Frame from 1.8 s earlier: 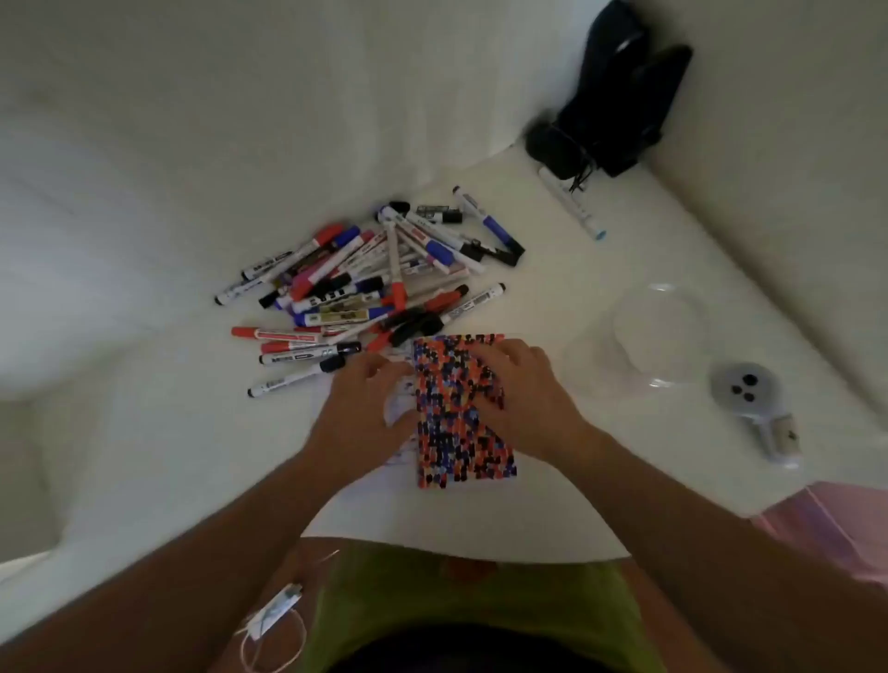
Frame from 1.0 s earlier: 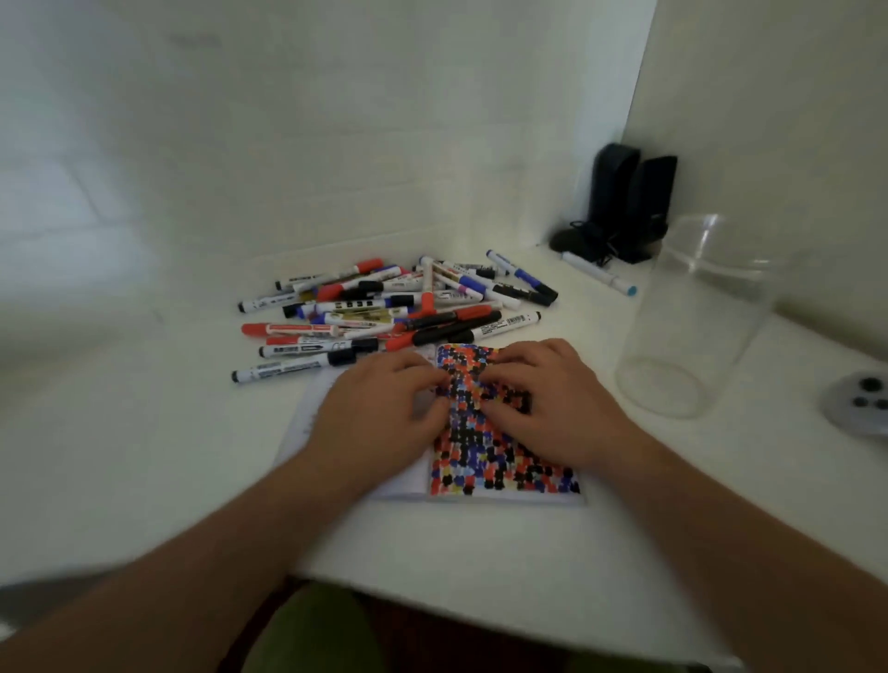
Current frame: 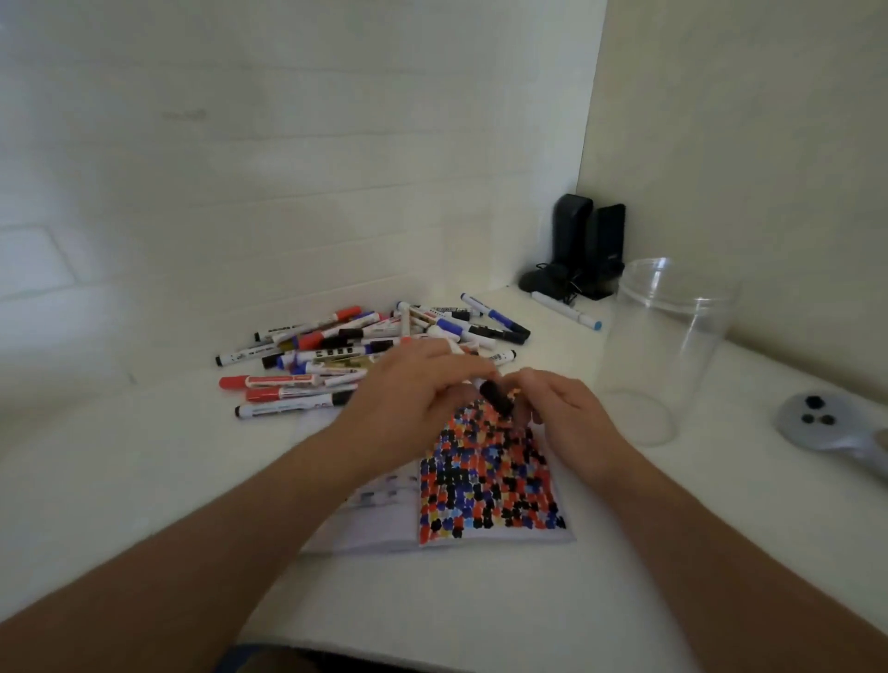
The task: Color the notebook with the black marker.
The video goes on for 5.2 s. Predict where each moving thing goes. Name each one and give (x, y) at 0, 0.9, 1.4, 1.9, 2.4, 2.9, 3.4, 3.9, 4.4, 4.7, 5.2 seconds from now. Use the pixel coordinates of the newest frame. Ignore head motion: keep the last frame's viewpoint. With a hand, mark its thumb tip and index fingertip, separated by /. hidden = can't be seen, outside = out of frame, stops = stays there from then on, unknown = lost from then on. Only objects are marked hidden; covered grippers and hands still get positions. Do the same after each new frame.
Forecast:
white marker with black cap: (479, 380) (528, 413) (544, 392) (582, 402) (554, 442) (547, 450) (545, 452) (547, 452) (551, 445) (554, 446) (507, 354)
left hand: (474, 387)/(497, 369) (496, 423)/(499, 430) (491, 427)/(482, 389) (469, 532)/(470, 450) (457, 510)/(474, 471) (457, 510)/(474, 472) (457, 510)/(475, 470) (457, 507)/(474, 470) (455, 507)/(475, 470) (461, 510)/(475, 468) (422, 406)/(433, 394)
right hand: (520, 367)/(493, 394) (488, 397)/(494, 409) (512, 371)/(527, 389) (524, 415)/(539, 414) (496, 461)/(524, 472) (492, 472)/(517, 481) (486, 479)/(516, 481) (491, 474)/(516, 482) (495, 465)/(522, 474) (488, 476)/(527, 481) (511, 356)/(488, 362)

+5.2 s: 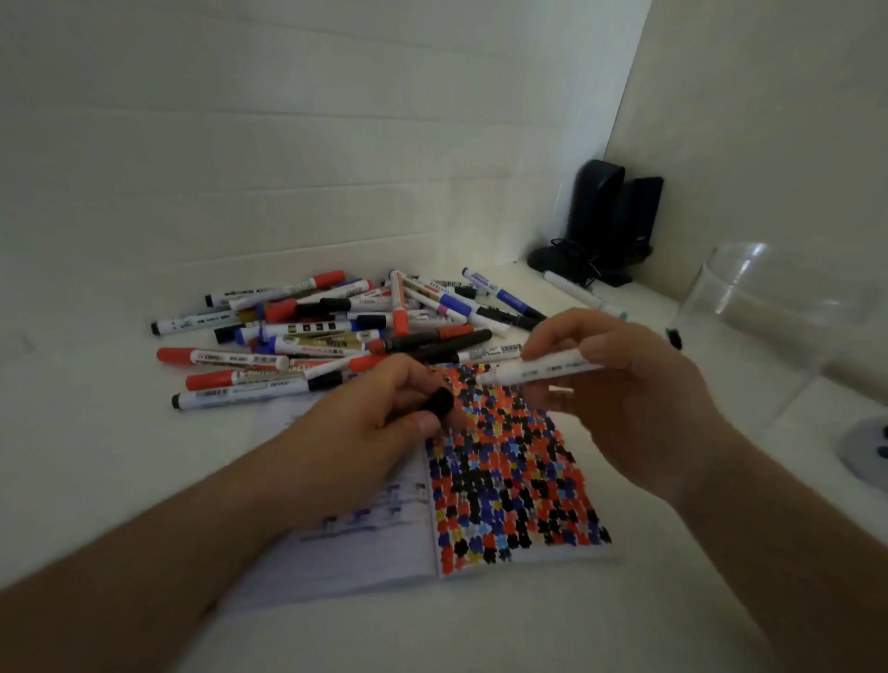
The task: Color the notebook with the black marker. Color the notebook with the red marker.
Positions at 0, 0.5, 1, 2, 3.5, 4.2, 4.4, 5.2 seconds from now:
white marker with black cap: (569, 362) (530, 404) (477, 405) (786, 355) (691, 374) stops
red whiteboard marker: (368, 361) (368, 361) (368, 361) (376, 372) (535, 431) (532, 434) (538, 432) (625, 486)
left hand: (431, 415)/(447, 400) (436, 416)/(460, 403) (419, 389)/(432, 414) (370, 388)/(370, 369) (485, 447)/(494, 458) (485, 448)/(478, 460) (492, 454)/(483, 463) (487, 584)/(514, 526)
right hand: (572, 365)/(537, 369) (539, 397)/(527, 397) (496, 412)/(480, 395) (807, 268)/(799, 257) (481, 407)/(450, 384) (485, 412)/(456, 396) (485, 417)/(461, 401) (545, 509)/(587, 524)

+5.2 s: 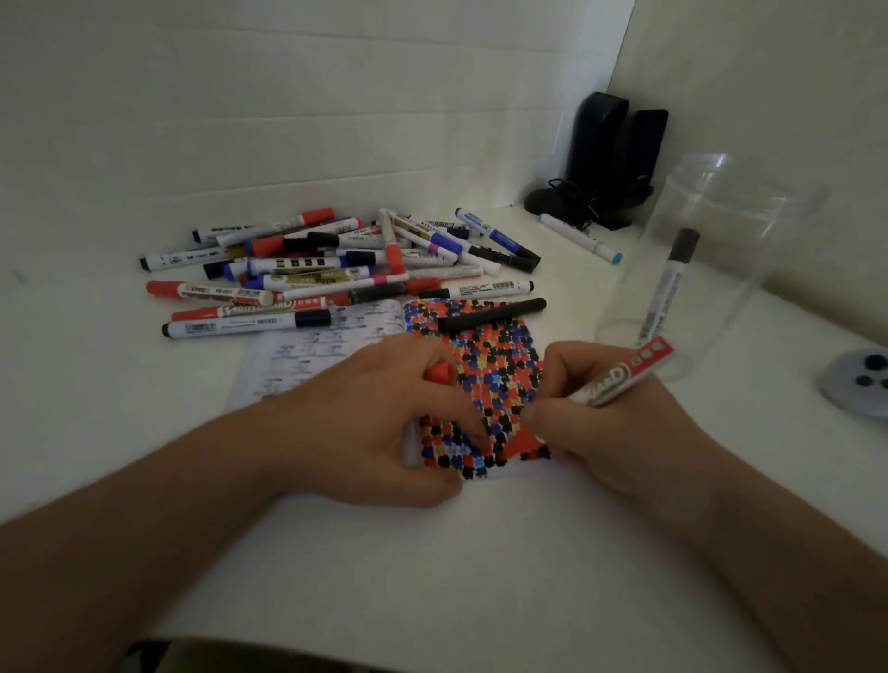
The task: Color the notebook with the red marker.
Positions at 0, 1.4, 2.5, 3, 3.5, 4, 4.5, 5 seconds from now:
red whiteboard marker: (597, 393) (585, 401) (584, 361) (527, 372) (511, 365) (511, 361) outside (692, 287)
all-black marker: (491, 315) (491, 315) (491, 315) (491, 315) (491, 315) (491, 315) (491, 315) (572, 369)
left hand: (464, 486)/(493, 438) (463, 483)/(491, 439) (439, 389)/(454, 355) (450, 387)/(468, 367) (447, 357)/(470, 350) (462, 369)/(480, 350) (489, 436)/(503, 398) (493, 452)/(558, 381)
right hand: (521, 419)/(558, 428) (508, 420)/(552, 433) (596, 345)/(558, 354) (579, 347)/(505, 359) (561, 340)/(511, 351) (567, 339)/(565, 346) outside (771, 169)/(753, 195)

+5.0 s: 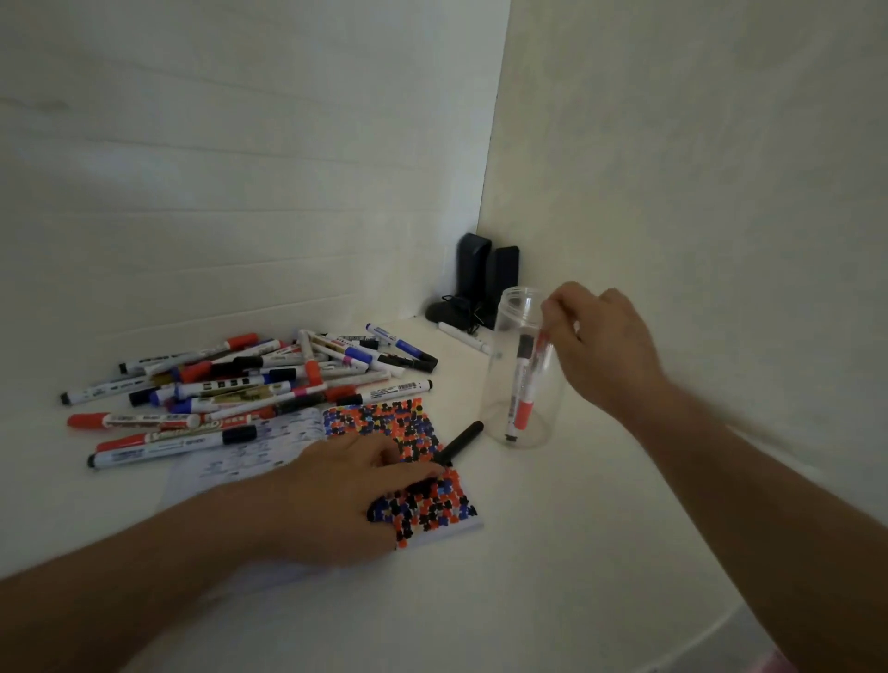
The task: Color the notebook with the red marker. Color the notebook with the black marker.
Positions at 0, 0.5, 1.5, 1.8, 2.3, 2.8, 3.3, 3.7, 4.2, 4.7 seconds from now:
all-black marker: (451, 448) (438, 419) (456, 464) (452, 472) (455, 470) (456, 468) (456, 469) (425, 372) (407, 378) (379, 393)
left hand: (399, 527)/(444, 459) (421, 425)/(412, 438) (384, 534)/(406, 502) (383, 531)/(407, 500) (383, 527)/(406, 500) (382, 530)/(407, 500) (384, 530)/(408, 501) (348, 419)/(353, 402) (329, 394)/(352, 375) (342, 409)/(358, 385)
right hand: (551, 304)/(549, 318) (545, 307)/(545, 310) (425, 502)/(430, 494) (421, 501)/(444, 507) (427, 495)/(446, 502) (425, 494)/(445, 502) (427, 495)/(448, 501) (401, 386)/(413, 381) (431, 377)/(411, 378) (403, 378)/(389, 392)

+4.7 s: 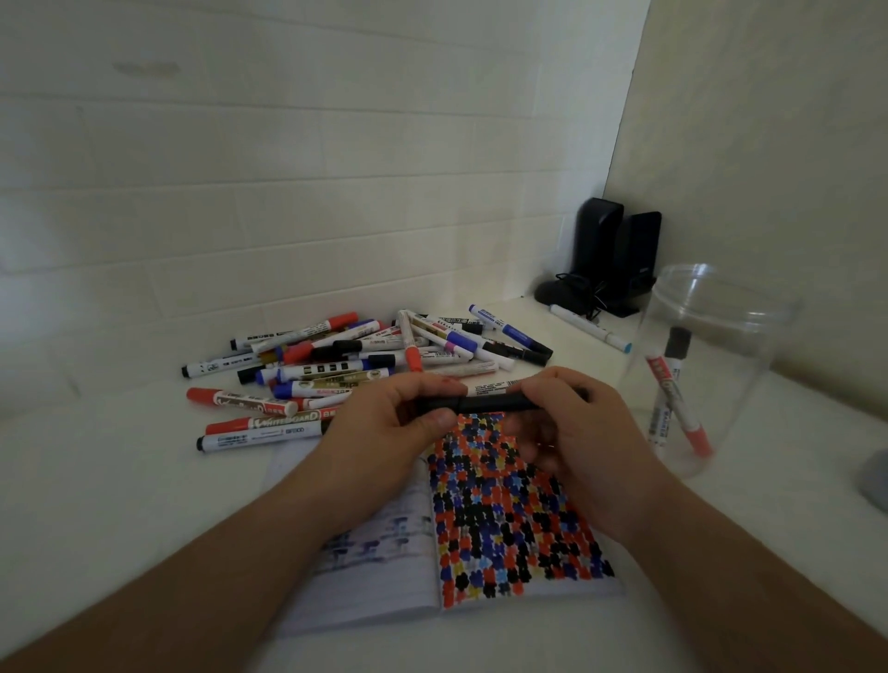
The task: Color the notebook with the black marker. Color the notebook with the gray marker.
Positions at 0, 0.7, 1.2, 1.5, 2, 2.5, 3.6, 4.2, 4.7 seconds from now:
all-black marker: (497, 402) (484, 418) (102, 418) (84, 427) (70, 411) (65, 441) stops
white marker with dark gray cap: (271, 434) (271, 434) (271, 434) (271, 434) (271, 434) (301, 436) (535, 420) (528, 433) (629, 490)
left hand: (447, 412)/(466, 385) (439, 428)/(452, 404) (99, 442)/(105, 412) (95, 449)/(96, 437) (97, 417)/(83, 422) (273, 441)/(270, 420) (488, 438)/(485, 437) (513, 472)/(503, 438) (481, 471)/(496, 465)
right hand: (522, 380)/(504, 396) (500, 386)/(481, 401) (444, 455)/(434, 417) (444, 472)/(432, 433) (447, 455)/(436, 427) (450, 451)/(440, 430) (492, 399)/(494, 419) (497, 415)/(507, 438) (542, 544)/(569, 531)

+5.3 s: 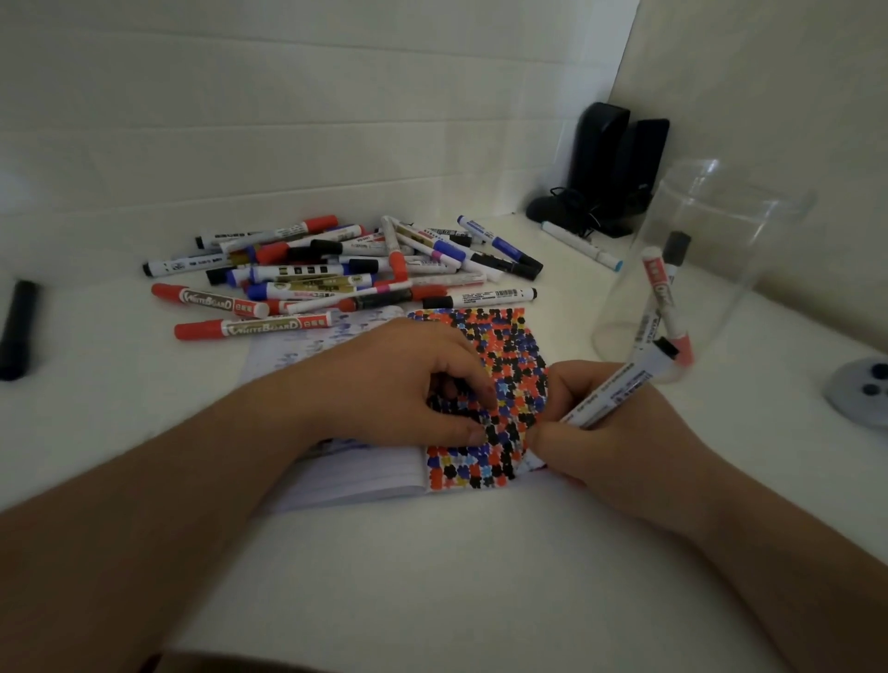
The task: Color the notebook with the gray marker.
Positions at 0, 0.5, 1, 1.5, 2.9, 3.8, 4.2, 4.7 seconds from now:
white marker with dark gray cap: (604, 401) (607, 400) (608, 401) (606, 399) (566, 351) outside (706, 283) hidden
left hand: (488, 434)/(500, 404) (489, 434)/(503, 401) (488, 434)/(502, 400) (488, 431)/(503, 399) (466, 345)/(491, 324) (472, 357)/(497, 336) (466, 355)/(486, 349) (450, 328)/(471, 326)
right hand: (531, 434)/(561, 441) (524, 440)/(561, 442) (527, 432)/(564, 437) (536, 437)/(566, 438) (575, 345)/(568, 361) outside (772, 155)/(763, 183) (629, 206)/(619, 243)

